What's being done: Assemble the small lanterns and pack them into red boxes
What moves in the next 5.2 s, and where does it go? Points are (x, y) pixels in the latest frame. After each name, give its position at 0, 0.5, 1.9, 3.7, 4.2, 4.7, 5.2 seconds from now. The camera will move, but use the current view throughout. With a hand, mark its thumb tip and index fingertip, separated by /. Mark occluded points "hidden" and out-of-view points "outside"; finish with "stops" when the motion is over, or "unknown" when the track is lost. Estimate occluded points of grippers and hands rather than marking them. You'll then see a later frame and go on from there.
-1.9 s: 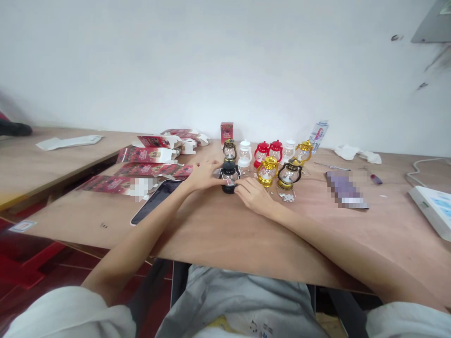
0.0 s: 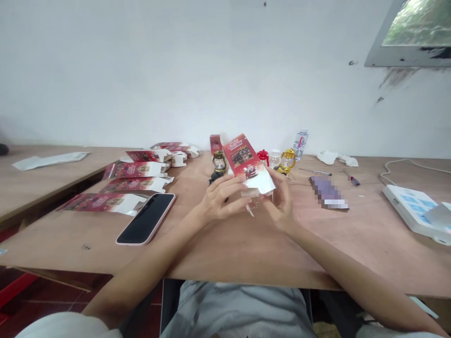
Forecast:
black mini lantern: (216, 177) (216, 177) (216, 177) (216, 177) (221, 188) (187, 143) (251, 169)
red cardboard lantern box: (247, 164) (250, 171) (232, 181) (258, 173) (255, 185) (242, 201) (237, 208)
left hand: (246, 202)/(250, 200) (251, 201)/(259, 196) (255, 208)/(259, 199) (261, 211)/(232, 157) (228, 180)/(221, 157) (183, 139)/(191, 133) (251, 171)/(248, 153)
right hand: (260, 194)/(265, 169) (262, 195)/(268, 175) (290, 206)/(258, 189) (245, 220)/(249, 195) (246, 209)/(283, 170) (242, 213)/(251, 195) (245, 199)/(248, 178)

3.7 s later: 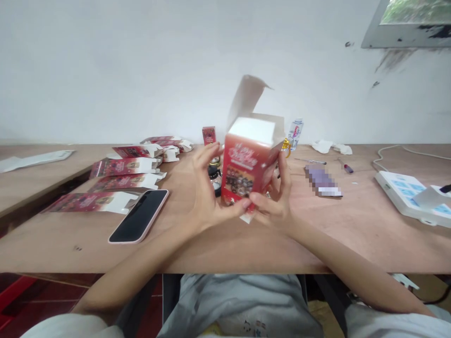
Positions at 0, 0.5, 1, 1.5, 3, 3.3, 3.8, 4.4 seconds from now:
black mini lantern: (215, 178) (213, 181) (172, 135) (241, 159) (228, 172) (228, 171) (235, 171) (241, 177)
red cardboard lantern box: (249, 164) (247, 177) (236, 194) (230, 201) (228, 207) (229, 206) (236, 203) (242, 206)
left hand: (253, 203)/(221, 148) (221, 174)/(212, 150) (165, 130)/(176, 124) (241, 162)/(238, 144) (233, 196)/(219, 156) (230, 192)/(224, 162) (228, 191)/(234, 161) (232, 190)/(233, 179)
right hand: (238, 213)/(242, 188) (239, 201)/(276, 160) (236, 206)/(244, 187) (239, 191)/(240, 170) (233, 178)/(229, 172) (233, 174)/(231, 174) (228, 170)/(228, 162) (232, 190)/(233, 173)

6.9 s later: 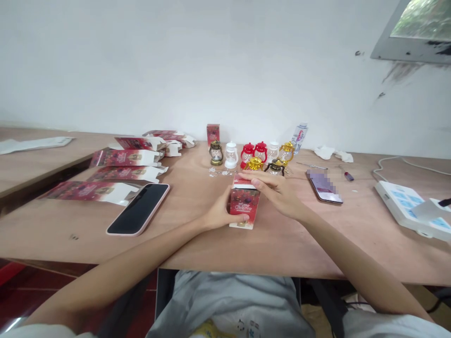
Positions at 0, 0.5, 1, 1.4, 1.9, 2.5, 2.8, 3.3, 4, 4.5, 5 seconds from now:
red cardboard lantern box: (244, 204) (243, 203) (224, 108) (224, 135) stops
gold mini lantern: (254, 165) (254, 165) (254, 165) (254, 165) (254, 165) (245, 167) (272, 177) (267, 188) (264, 188) (259, 194) (265, 184)
left hand: (250, 217)/(244, 186) (251, 226)/(252, 195) (249, 220)/(252, 203) (250, 221)/(252, 205) (248, 219)/(252, 206) (246, 217)/(250, 211) (249, 201)/(251, 199) (250, 196)/(250, 195) (244, 181)/(242, 183) (256, 194)/(257, 194) (245, 181)/(247, 181)
right hand: (251, 182)/(238, 173) (247, 207)/(235, 194) (227, 113)/(230, 95) (223, 137)/(224, 129) (233, 146)/(224, 139) (251, 168)/(251, 162) (252, 188)/(261, 173) (253, 194)/(263, 180) (252, 196)/(262, 181) (250, 200)/(256, 185) (254, 192)/(264, 179)

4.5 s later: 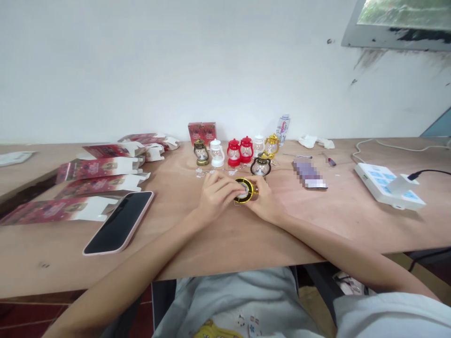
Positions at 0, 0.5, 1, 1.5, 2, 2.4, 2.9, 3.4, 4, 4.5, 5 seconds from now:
gold mini lantern: (245, 191) (251, 180) (256, 174) (253, 177) (251, 178) (248, 181) (246, 184) (248, 183) (260, 171) (259, 171) (254, 174)
left hand: (243, 191)/(244, 191) (231, 179)/(233, 178) (239, 186)/(239, 185) (237, 189)/(237, 190) (231, 171)/(228, 172) (235, 171)/(230, 166) (244, 182)/(243, 184) (242, 182)/(245, 180) (246, 184)/(245, 186) (243, 186)/(244, 186) (241, 162)/(239, 164)
right hand: (239, 198)/(244, 181) (243, 189)/(251, 175) (247, 184)/(256, 170) (246, 186)/(255, 173) (246, 187)/(253, 174) (245, 189)/(250, 175) (244, 192)/(247, 177) (244, 192)/(248, 177) (249, 181)/(261, 169) (249, 183)/(260, 169) (246, 185)/(255, 172)

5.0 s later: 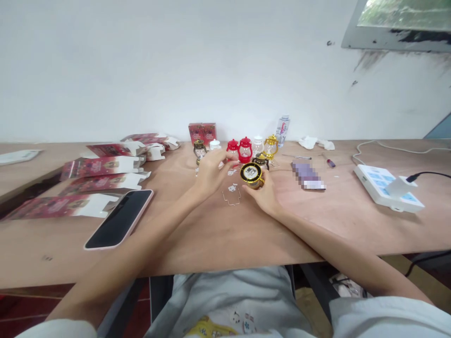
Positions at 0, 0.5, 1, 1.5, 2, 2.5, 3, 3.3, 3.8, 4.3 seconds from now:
gold mini lantern: (252, 175) (246, 185) (246, 185) (250, 183) (251, 178) (248, 181) (246, 182) stops
small white battery cover: (233, 188) hidden hidden hidden hidden (220, 168) (225, 172) (225, 172) (235, 184) (238, 184)
left hand: (238, 162)/(236, 165) (242, 178)/(243, 181) (240, 178)/(243, 181) (244, 193)/(250, 184) (232, 188)/(234, 183) (225, 171)/(223, 170) (230, 172)/(227, 171) (229, 172)/(224, 170) (239, 187)/(235, 184) (237, 188)/(241, 187)
right hand: (243, 185)/(253, 172) (240, 193)/(245, 177) (240, 194)/(245, 177) (241, 191)/(247, 176) (241, 188)/(250, 173) (240, 190)/(248, 176) (239, 191)/(247, 177) stops

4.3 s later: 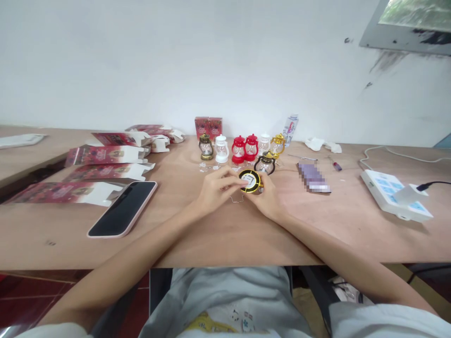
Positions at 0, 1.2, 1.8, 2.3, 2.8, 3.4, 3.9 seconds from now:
gold mini lantern: (250, 182) (253, 181) (253, 183) (253, 184) (252, 182) (260, 174) (252, 180)
small white battery cover: (245, 181) (249, 179) (250, 182) (250, 182) (249, 180) (260, 171) (251, 178)
left hand: (243, 185)/(247, 184) (246, 196)/(252, 186) (247, 192)/(249, 189) (246, 191)/(248, 188) (246, 190)/(247, 187) (239, 180)/(238, 180) (236, 164)/(236, 168)
right hand: (243, 189)/(249, 175) (244, 189)/(251, 174) (243, 190)/(250, 175) (241, 192)/(248, 176) (242, 191)/(248, 175) (247, 183)/(258, 169) (245, 187)/(252, 174)

